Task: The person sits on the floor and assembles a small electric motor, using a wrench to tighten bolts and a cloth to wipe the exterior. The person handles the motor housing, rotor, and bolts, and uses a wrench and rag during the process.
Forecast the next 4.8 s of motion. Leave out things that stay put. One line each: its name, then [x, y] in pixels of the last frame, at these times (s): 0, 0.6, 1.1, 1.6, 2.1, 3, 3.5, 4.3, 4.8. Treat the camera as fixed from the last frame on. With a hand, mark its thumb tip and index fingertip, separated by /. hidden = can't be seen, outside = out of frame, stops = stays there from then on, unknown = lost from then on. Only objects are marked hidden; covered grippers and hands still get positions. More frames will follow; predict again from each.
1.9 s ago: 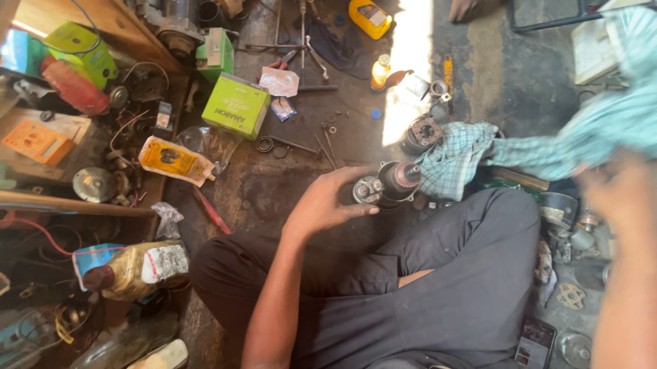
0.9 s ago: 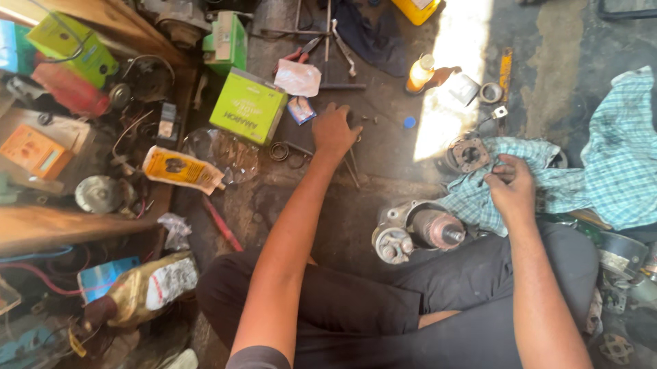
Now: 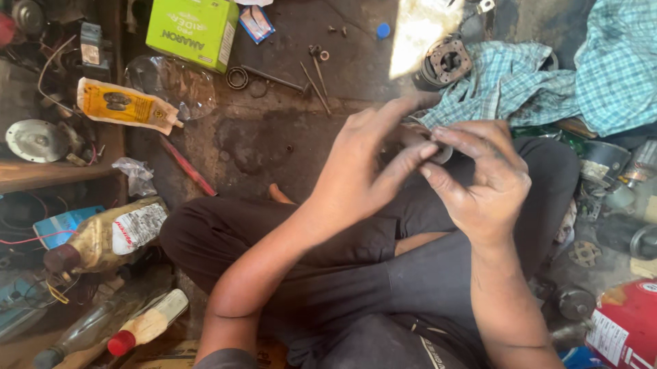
teal checked cloth: [560, 87] [560, 87] [560, 87] [560, 87] [560, 87] [630, 46] [586, 99] [567, 134] [562, 119]
dark T-shaped socket wrench: [276, 80] [276, 80] [276, 80] [276, 80] [276, 80] [276, 80] [276, 80] [280, 107] hidden
left hand: [438, 149]/[436, 97] [399, 188]/[417, 110] [319, 53]/[312, 32] [314, 55]/[310, 37] [331, 57]/[322, 45] [286, 31]/[277, 22] [225, 74]/[217, 69] [273, 63]/[262, 65] [273, 78]/[258, 66]
right hand: [415, 164]/[440, 133] [411, 169]/[428, 140] [455, 163]/[489, 117] [455, 149]/[461, 133] [442, 157]/[448, 133] [580, 74]/[595, 66] [630, 112]/[610, 69] [653, 153]/[608, 106] [630, 147]/[600, 106]

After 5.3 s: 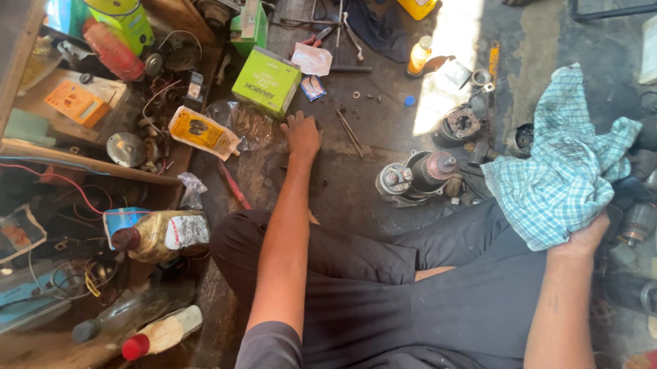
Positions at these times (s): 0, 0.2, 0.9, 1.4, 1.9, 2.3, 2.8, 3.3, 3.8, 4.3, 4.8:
teal checked cloth: [560, 174] [563, 174] [560, 171] [549, 164] [530, 171] [543, 179] [532, 177] [529, 185] [536, 211] [553, 172] [534, 154]
left hand: [322, 132]/[312, 121] [317, 125]/[303, 114] [319, 134]/[306, 119] [375, 107]/[373, 97] [479, 223]/[487, 204] [481, 230]/[487, 201] [472, 211]/[489, 201] [480, 231]/[484, 207] [455, 218]/[467, 204] [436, 189]/[490, 193] [435, 192]/[486, 195]
right hand: [602, 190]/[581, 166] [609, 190]/[587, 165] [602, 188]/[581, 168] [573, 190]/[549, 178] [489, 207]/[494, 202] [494, 214]/[500, 202] [516, 217]/[501, 207] [506, 232]/[508, 224] [588, 240]/[576, 230] [549, 232]/[552, 225] [467, 239]/[479, 229]

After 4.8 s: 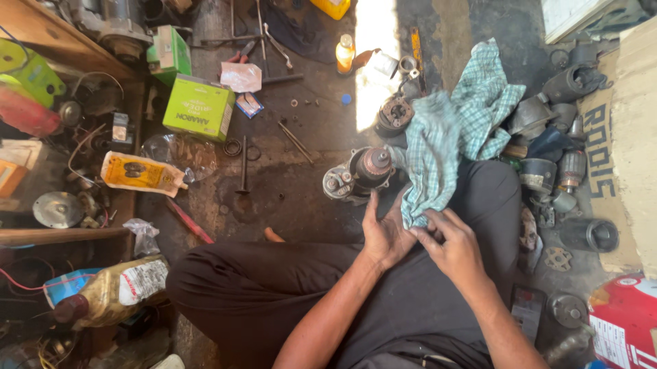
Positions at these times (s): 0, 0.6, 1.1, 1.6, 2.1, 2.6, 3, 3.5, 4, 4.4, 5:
teal checked cloth: [452, 133] [447, 131] [453, 133] [447, 132] [534, 120] [494, 108] stops
black cylindrical motor housing with brush plate: [394, 116] [394, 116] [394, 116] [394, 116] [394, 116] [394, 116] [380, 96] [426, 106] [307, 175] [263, 165] [335, 255]
starter motor body with rotor and solenoid: [359, 174] [359, 174] [359, 174] [359, 174] [359, 174] [359, 174] [359, 174] [359, 174] [355, 163] [345, 162] [359, 166]
left hand: [373, 188]/[421, 180] [384, 187]/[414, 180] [391, 196]/[411, 201] [395, 199]/[412, 193] [406, 227]/[421, 213] [278, 163]/[279, 147] [288, 156]/[277, 148] [332, 214]/[327, 155] [335, 178]/[342, 143] [333, 183]/[338, 133] [351, 239]/[365, 216]
right hand: [413, 225]/[422, 213] [408, 206]/[410, 199] [417, 204]/[419, 201] [425, 202]/[433, 204] [640, 143]/[648, 142] [401, 131]/[419, 97] [373, 128]/[395, 101] [498, 137]/[443, 117] [410, 179]/[426, 115] [360, 190]/[374, 128] [356, 232]/[379, 199]

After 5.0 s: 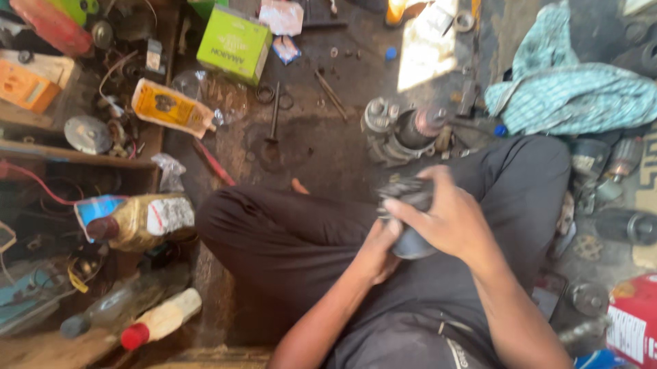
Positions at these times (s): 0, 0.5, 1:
black cylindrical motor housing with brush plate: [411, 217] [341, 264] [359, 278]
left hand: [394, 211]/[406, 192] [327, 214]/[394, 211] [365, 238]/[406, 208]
right hand: [399, 205]/[427, 175] [379, 241]/[376, 248] [387, 244]/[385, 246]

